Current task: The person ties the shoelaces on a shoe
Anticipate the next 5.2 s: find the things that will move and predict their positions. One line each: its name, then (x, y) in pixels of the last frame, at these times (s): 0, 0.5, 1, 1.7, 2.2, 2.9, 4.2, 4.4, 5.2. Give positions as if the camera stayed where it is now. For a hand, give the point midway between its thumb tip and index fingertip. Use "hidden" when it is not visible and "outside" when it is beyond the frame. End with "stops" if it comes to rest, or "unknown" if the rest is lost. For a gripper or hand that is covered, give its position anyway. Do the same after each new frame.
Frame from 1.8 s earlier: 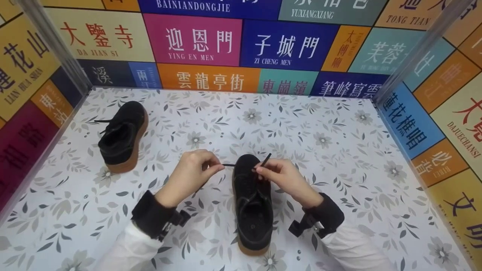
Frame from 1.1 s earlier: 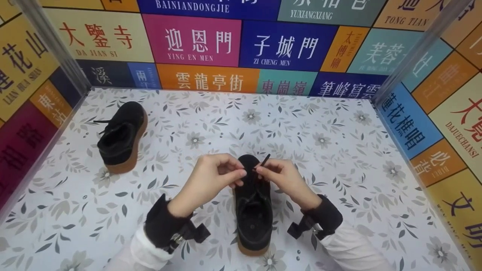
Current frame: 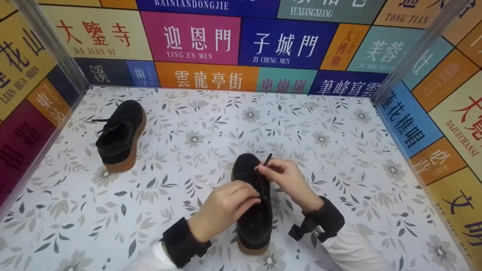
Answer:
black shoelace: (258, 179) (258, 181) (255, 181) (255, 178) (254, 178) (252, 178) (249, 183) (250, 184) (250, 188)
left hand: (264, 193) (265, 201) (253, 176) (258, 177) (256, 179) (247, 161) (201, 161) (196, 161) (184, 160)
right hand: (264, 167) (266, 170) (265, 169) (262, 169) (261, 169) (264, 169) (275, 176) (278, 179) (283, 193)

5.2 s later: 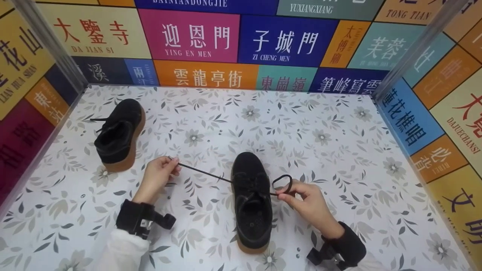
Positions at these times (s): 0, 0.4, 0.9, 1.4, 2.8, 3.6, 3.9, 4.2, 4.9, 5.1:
black shoelace: (249, 187) (249, 188) (248, 187) (249, 188) (251, 189) (251, 187) (252, 186) (252, 185) (256, 181) (257, 180)
left hand: (183, 159) (178, 162) (177, 163) (189, 176) (232, 186) (231, 179) (235, 174) (240, 173) (251, 173) (255, 173)
right hand: (283, 192) (284, 195) (286, 195) (283, 189) (280, 181) (282, 176) (279, 174) (279, 171) (273, 162) (269, 159)

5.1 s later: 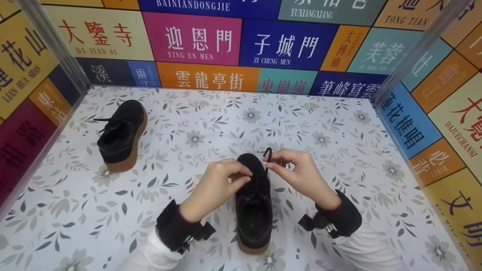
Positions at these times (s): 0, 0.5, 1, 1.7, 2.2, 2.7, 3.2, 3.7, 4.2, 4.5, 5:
black shoelace: (258, 180) (256, 171) (244, 156) (236, 155) (256, 185) (255, 182) (256, 181) (255, 183) (253, 180) (247, 184) (248, 186)
left hand: (256, 174) (261, 176) (262, 176) (264, 171) (264, 171) (262, 170) (261, 169) (263, 169) (258, 167) (242, 173) (240, 188)
right hand: (270, 160) (258, 158) (249, 156) (243, 161) (244, 171) (255, 164) (263, 175) (257, 179) stops

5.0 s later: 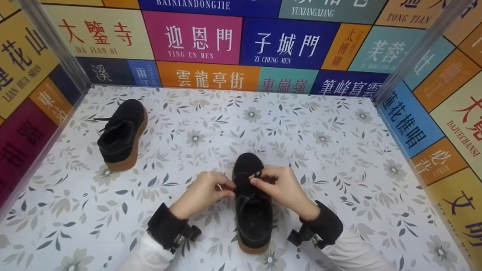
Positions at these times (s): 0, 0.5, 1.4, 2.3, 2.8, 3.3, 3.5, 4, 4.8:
left hand: (240, 188) (239, 183) (246, 173) (257, 175) (256, 177) (260, 183) (260, 182) stops

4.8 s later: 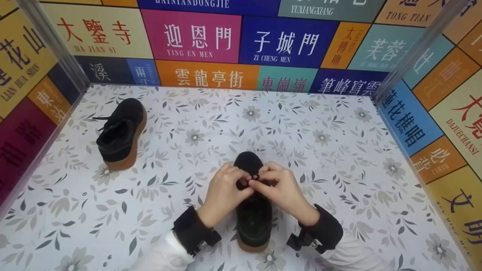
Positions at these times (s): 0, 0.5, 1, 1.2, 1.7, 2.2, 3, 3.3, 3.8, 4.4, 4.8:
left hand: (257, 179) (257, 179) (258, 179) (258, 179) (258, 179) (259, 180) (256, 174) (250, 173) (243, 176) (236, 179) (233, 180)
right hand: (256, 180) (257, 178) (261, 177) (261, 177) (260, 179) (261, 179) (264, 178) (266, 177) (273, 179) (278, 181) (281, 182)

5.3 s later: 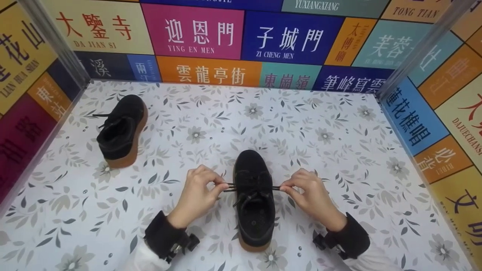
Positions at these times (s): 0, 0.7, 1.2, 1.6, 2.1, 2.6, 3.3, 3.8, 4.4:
black sneaker with brown sole: (254, 199) (254, 199) (254, 199) (254, 199) (254, 200) (253, 198) (227, 173) (192, 146) (164, 129)
black shoelace: (253, 188) (254, 189) (254, 187) (254, 187) (254, 187) (253, 186) (224, 159) (187, 130) (160, 113)
left hand: (232, 182) (232, 184) (233, 178) (232, 193) (248, 199) (253, 201) (221, 176) (182, 144) (155, 122)
right hand: (285, 185) (284, 189) (284, 178) (283, 187) (276, 188) (269, 188) (246, 165) (232, 165) (229, 167)

